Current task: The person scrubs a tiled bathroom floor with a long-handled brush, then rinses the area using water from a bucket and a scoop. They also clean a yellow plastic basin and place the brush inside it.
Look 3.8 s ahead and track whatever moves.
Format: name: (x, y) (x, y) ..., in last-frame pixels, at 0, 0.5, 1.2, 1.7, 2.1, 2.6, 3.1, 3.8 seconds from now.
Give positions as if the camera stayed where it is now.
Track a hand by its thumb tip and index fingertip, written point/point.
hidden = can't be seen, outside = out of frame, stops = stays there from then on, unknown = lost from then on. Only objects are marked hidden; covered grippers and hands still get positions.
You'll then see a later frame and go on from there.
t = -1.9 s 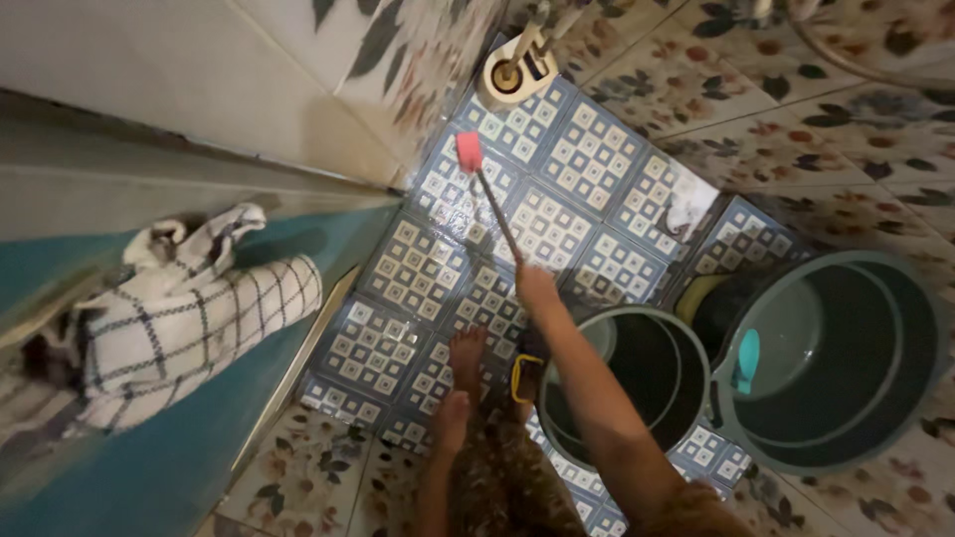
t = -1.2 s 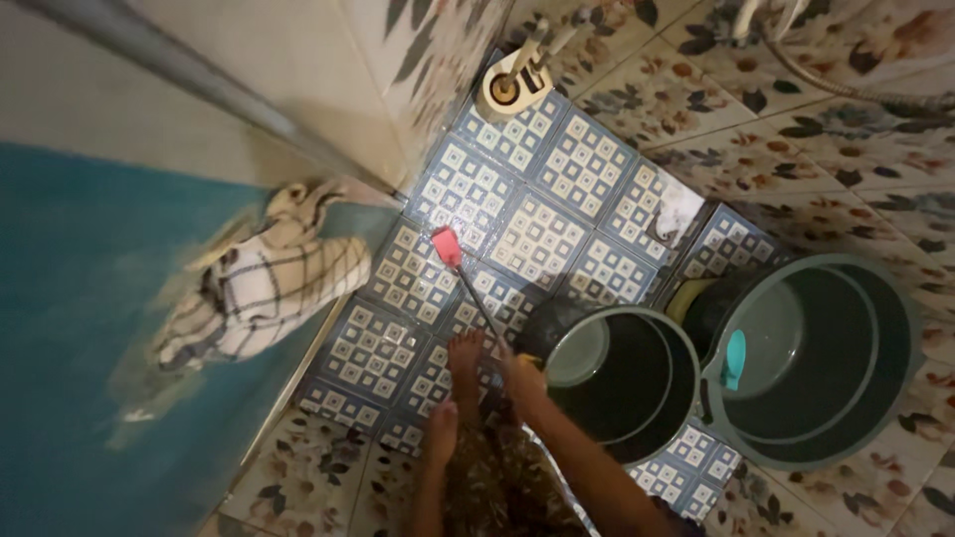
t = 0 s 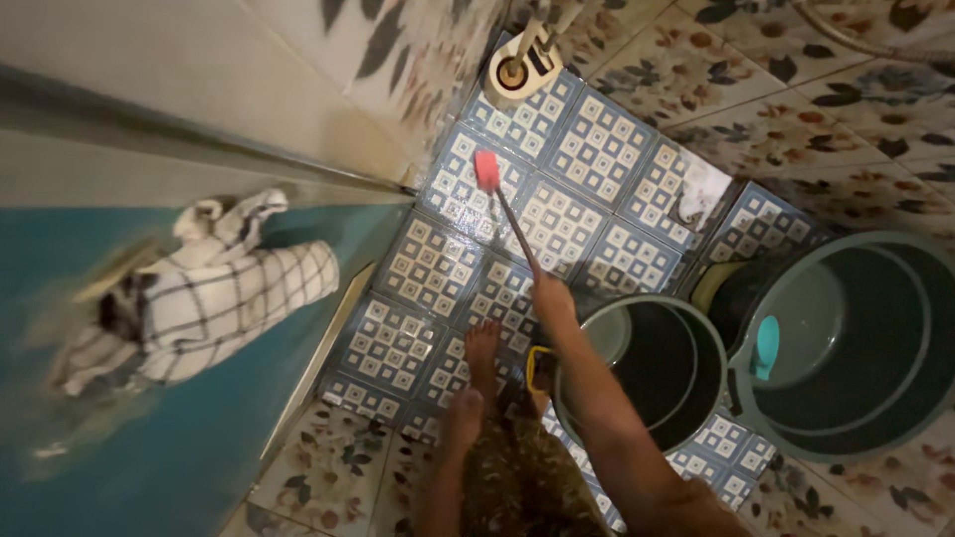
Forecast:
long-handled brush with pink head: (512, 221) (543, 236) (558, 213) (544, 204) (526, 187) (546, 196) (559, 215) (553, 237)
left hand: (481, 390)/(478, 389) (487, 391)/(488, 391) (485, 389)/(482, 392) (494, 396)/(491, 395) (491, 367)/(488, 363) (488, 399)/(485, 400) (495, 392)/(498, 368) (500, 387)/(494, 392)
right hand: (532, 284)/(534, 270) (558, 297)/(561, 262) (562, 276)/(564, 257) (549, 262)/(555, 236) (537, 250)/(539, 227) (557, 246)/(559, 223) (565, 280)/(570, 244) (566, 312)/(565, 280)

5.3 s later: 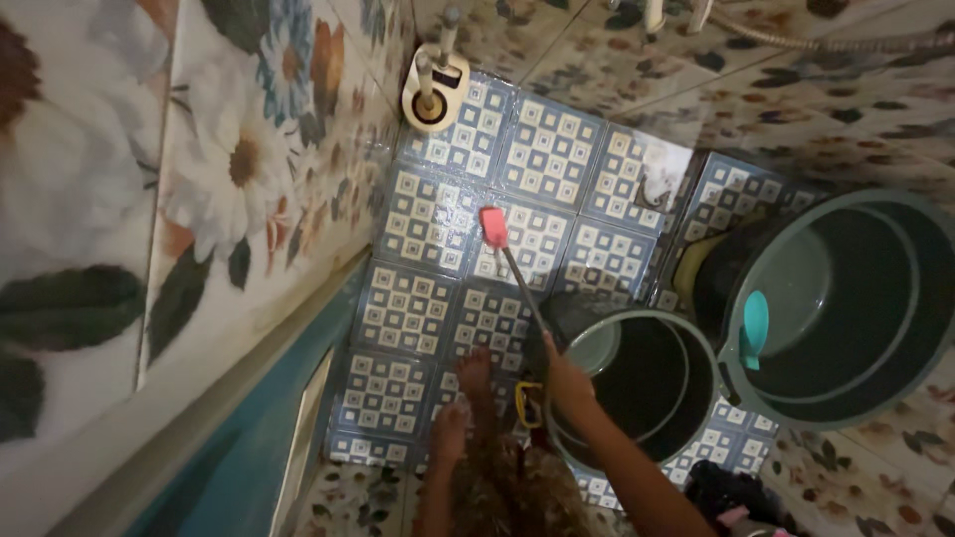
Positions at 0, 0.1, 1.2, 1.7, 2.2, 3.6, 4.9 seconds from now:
long-handled brush with pink head: (524, 291) (526, 281) (540, 264) (530, 270) (502, 309) (542, 266) (556, 294)
left hand: (467, 388)/(468, 393) (471, 390)/(471, 394) (486, 379)/(494, 376) (485, 373)/(491, 374) (484, 379)/(490, 379) (487, 380)/(489, 354) (494, 361)/(496, 350)
right hand: (536, 385)/(549, 330) (546, 358)/(550, 313) (536, 332)/(547, 298) (524, 357)/(543, 315) (499, 365)/(510, 333) (538, 343)/(544, 312) (537, 355)/(551, 330)

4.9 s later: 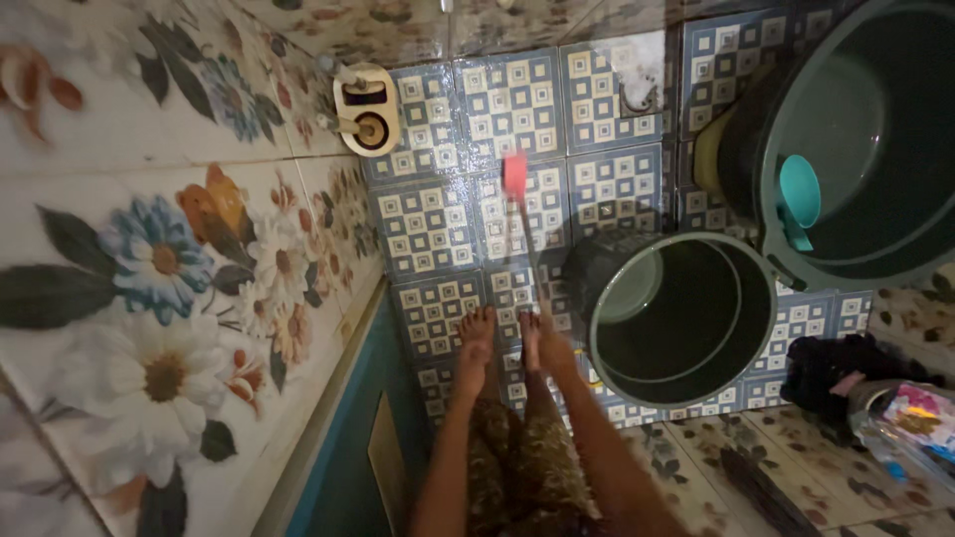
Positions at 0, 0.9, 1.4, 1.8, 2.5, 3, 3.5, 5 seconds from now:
long-handled brush with pink head: (530, 248) (546, 179) (551, 195) (551, 180) (530, 177) (515, 197) (458, 240) (536, 226)
left hand: (494, 341)/(494, 328) (505, 348)/(505, 342) (493, 362)/(496, 356) (486, 364)/(490, 360) (483, 374)/(489, 368) (482, 377)/(483, 371) (478, 376)/(482, 375) (491, 364)/(493, 363)
right hand: (536, 314)/(540, 284) (553, 248)/(560, 216) (543, 272)/(543, 244) (530, 258)/(537, 228) (521, 249)/(524, 220) (539, 275)/(537, 240) (486, 314)/(483, 274) (536, 303)/(545, 269)

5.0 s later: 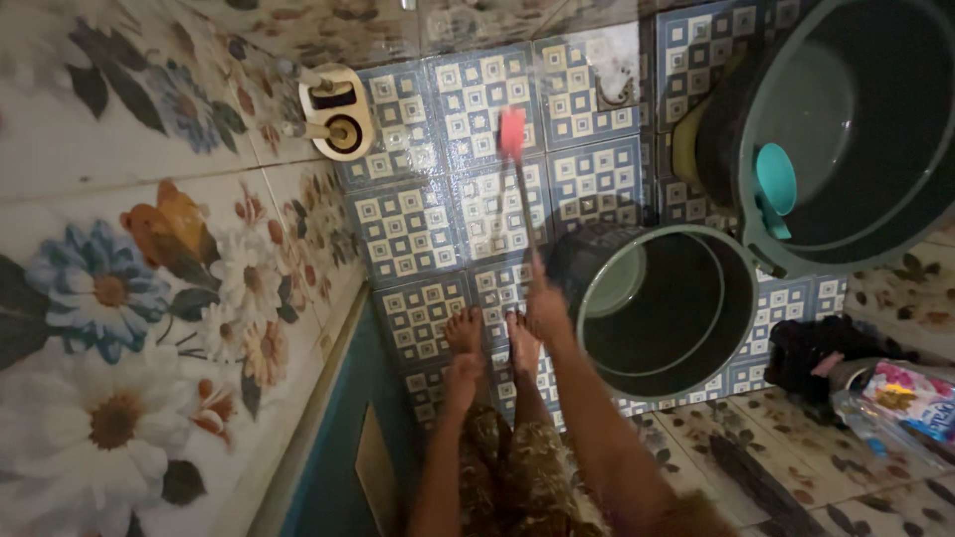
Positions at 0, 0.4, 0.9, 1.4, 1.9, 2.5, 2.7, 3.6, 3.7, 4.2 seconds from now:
long-handled brush with pink head: (525, 209) (557, 189) (554, 250) (534, 299) (516, 315) (542, 261) (574, 161) (525, 187) (486, 193) (503, 180)
left hand: (481, 349)/(484, 348) (492, 356)/(494, 356) (498, 356)/(500, 356) (494, 349)/(498, 347) (486, 361)/(489, 364) (473, 370)/(475, 366) (465, 370)/(471, 366) (468, 378)/(470, 369) (468, 378)/(473, 371) (477, 378)/(478, 371)
right hand: (527, 287)/(535, 252) (551, 268)/(563, 229) (536, 315)/(554, 284) (512, 350)/(515, 318) (526, 335)/(522, 315) (528, 340)/(548, 301) (561, 248)/(577, 210) (530, 257)/(537, 231) (519, 271)/(518, 243) (553, 262)/(547, 228)

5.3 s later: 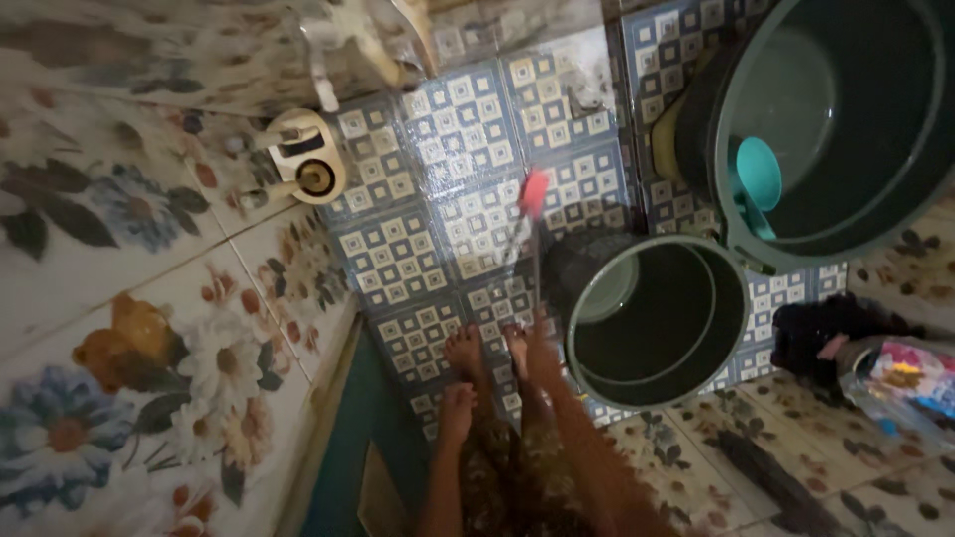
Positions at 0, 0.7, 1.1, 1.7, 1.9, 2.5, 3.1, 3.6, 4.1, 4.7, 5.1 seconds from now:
long-handled brush with pink head: (537, 261) (549, 220) (536, 249) (573, 200) (554, 197) (522, 238) (554, 247) (557, 178) (578, 164) (586, 129) (555, 150)
left hand: (467, 381)/(473, 378) (482, 358)/(490, 356) (519, 326)/(504, 319) (529, 284)/(528, 277) (515, 296)/(517, 295) (509, 339)/(503, 319) (534, 325)/(548, 331) (534, 316)/(544, 316) (494, 330)/(505, 337) (501, 340)/(513, 342) (502, 344)/(507, 347)
right hand: (512, 335)/(538, 298) (515, 318)/(548, 277) (519, 315)/(539, 280) (531, 254)/(541, 239) (515, 257)/(529, 236) (508, 260)/(524, 226) (567, 315)/(577, 282) (560, 240)/(564, 206) (598, 245)/(602, 208) (583, 208)/(589, 176) (568, 233)/(570, 204)

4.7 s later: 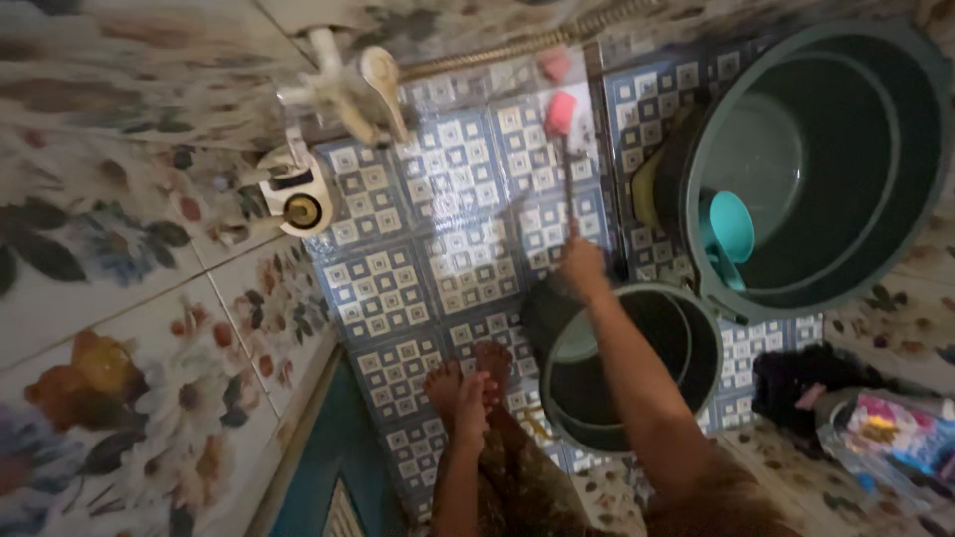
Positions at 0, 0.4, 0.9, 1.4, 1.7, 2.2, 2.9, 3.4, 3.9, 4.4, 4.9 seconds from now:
long-handled brush with pink head: (569, 179) (538, 197) (518, 217) (588, 183) (585, 176) (556, 189) (559, 201) (548, 186) (568, 180) (481, 219) (432, 217)
left hand: (476, 380)/(489, 382) (477, 385)/(483, 387) (486, 388)/(464, 383) (481, 376)/(494, 379) (475, 380)/(472, 385) (467, 386)/(450, 385) (468, 380)/(455, 383) (473, 382)/(477, 383) (474, 388)/(475, 384) (478, 378)/(463, 386) (479, 382)/(457, 378)
right hand: (563, 253)/(570, 223) (547, 277)/(550, 249) (579, 278)/(578, 256) (598, 262)/(604, 225) (604, 250)/(601, 218) (587, 259)/(580, 224) (594, 265)/(594, 248) (597, 249)/(593, 213) (580, 252)/(579, 220) (550, 274)/(532, 245) (464, 280)/(456, 259)

